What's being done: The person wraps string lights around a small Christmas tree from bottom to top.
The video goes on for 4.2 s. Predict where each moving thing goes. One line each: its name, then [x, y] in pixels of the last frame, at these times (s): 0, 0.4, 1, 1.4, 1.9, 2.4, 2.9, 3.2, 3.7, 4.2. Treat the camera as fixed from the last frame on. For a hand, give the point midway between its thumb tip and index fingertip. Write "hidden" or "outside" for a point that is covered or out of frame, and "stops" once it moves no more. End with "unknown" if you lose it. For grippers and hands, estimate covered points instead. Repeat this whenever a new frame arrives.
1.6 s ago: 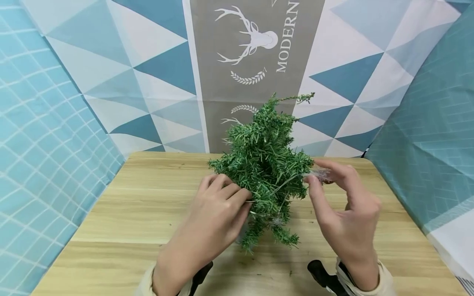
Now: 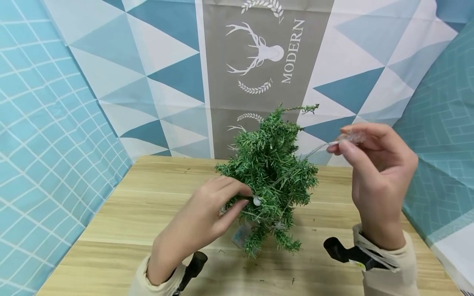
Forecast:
clear string lights: [273, 186] [271, 182] [272, 171] [272, 173] [273, 173] [273, 173] [276, 170] stops
left hand: [245, 201] [246, 194] [238, 199] [237, 194] [221, 157] [261, 112] [254, 116] [238, 120] [237, 114] [267, 114]
right hand: [344, 140] [345, 113] [312, 106] [306, 102] [281, 100] [270, 108] [284, 125] [281, 130] [283, 122] [290, 113]

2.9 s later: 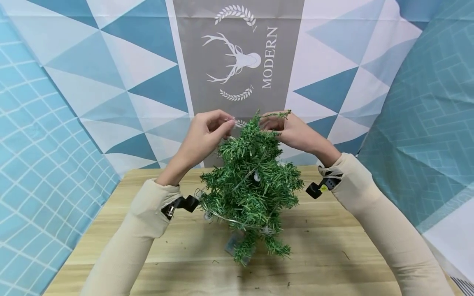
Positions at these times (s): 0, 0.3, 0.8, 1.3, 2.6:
left hand: [230, 124] [215, 129] [208, 124] [235, 123] unknown
right hand: [263, 130] [261, 135] [260, 127] [260, 120] unknown

